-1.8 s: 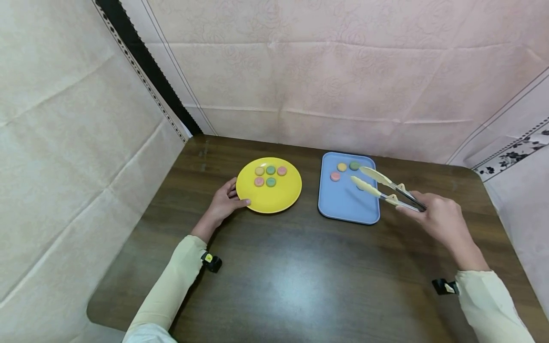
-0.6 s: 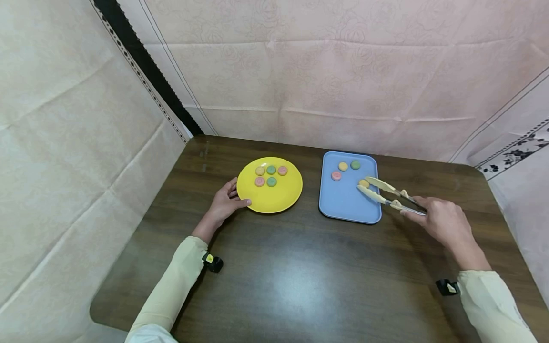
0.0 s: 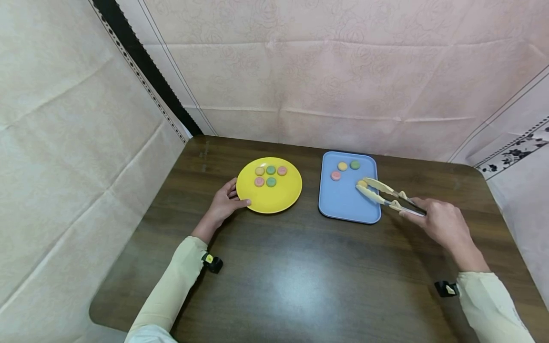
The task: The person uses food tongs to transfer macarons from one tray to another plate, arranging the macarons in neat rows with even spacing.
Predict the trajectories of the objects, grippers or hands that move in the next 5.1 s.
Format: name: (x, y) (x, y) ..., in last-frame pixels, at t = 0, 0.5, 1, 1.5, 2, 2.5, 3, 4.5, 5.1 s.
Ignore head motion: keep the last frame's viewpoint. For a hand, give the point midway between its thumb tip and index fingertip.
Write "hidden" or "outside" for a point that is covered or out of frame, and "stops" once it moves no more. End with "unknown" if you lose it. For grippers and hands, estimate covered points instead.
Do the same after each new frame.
cream-tipped food tongs: (394, 199) (389, 194) (363, 187) (333, 184) (314, 186) (311, 189) (330, 185) (366, 189) (366, 188)
yellow macaron: (362, 183) (355, 177) (329, 171) (300, 172) (283, 178) stops
right hand: (405, 206) (398, 201) (373, 193) (342, 189) (322, 191) (319, 194) (339, 191) (377, 194) (376, 193)

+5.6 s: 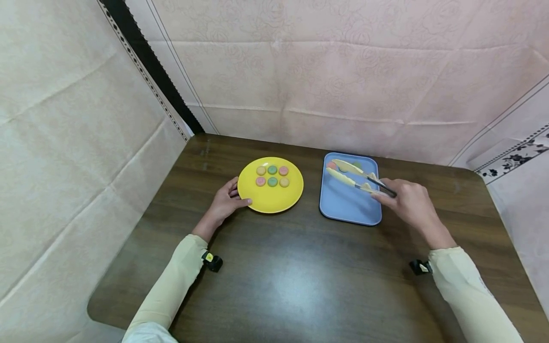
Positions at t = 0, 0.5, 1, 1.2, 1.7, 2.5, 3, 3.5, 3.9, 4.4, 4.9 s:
cream-tipped food tongs: (364, 182) (344, 178) (314, 186) (304, 190) (294, 196) (308, 194) (350, 184) (383, 177) stops
pink macaron: (331, 166) (308, 164) (278, 176) (271, 182) (263, 192) stops
right hand: (375, 188) (355, 185) (323, 190) (313, 194) (302, 201) (316, 199) (361, 191) (392, 185) stops

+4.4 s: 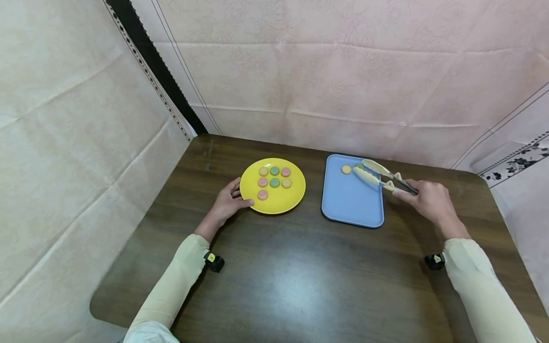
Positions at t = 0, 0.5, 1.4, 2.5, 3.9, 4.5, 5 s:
cream-tipped food tongs: (389, 180) (387, 181) (378, 178) (311, 198) (330, 186) (378, 176) (377, 181)
green macaron: (359, 167) (360, 167) (344, 160) (286, 192) (275, 196) stops
right hand: (398, 187) (396, 187) (387, 187) (319, 203) (339, 193) (384, 186) (386, 189)

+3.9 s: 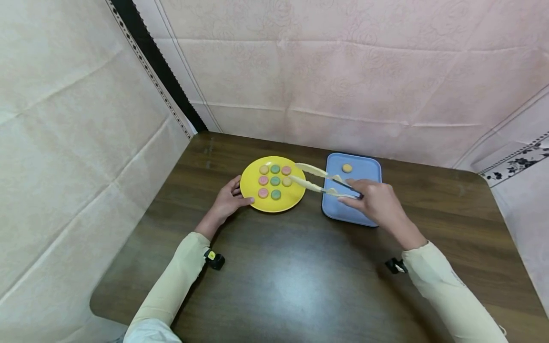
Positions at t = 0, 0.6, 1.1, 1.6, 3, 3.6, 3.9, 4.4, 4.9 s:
cream-tipped food tongs: (331, 185) (379, 176) (378, 180) (376, 181) (360, 189) (330, 198) (323, 199) (321, 199) (348, 192)
yellow macaron: (347, 168) (347, 168) (347, 168) (348, 168) (324, 172) (295, 186) (290, 190) stops
right hand: (341, 192) (386, 185) (387, 188) (385, 188) (369, 197) (340, 204) (333, 205) (331, 204) (358, 199)

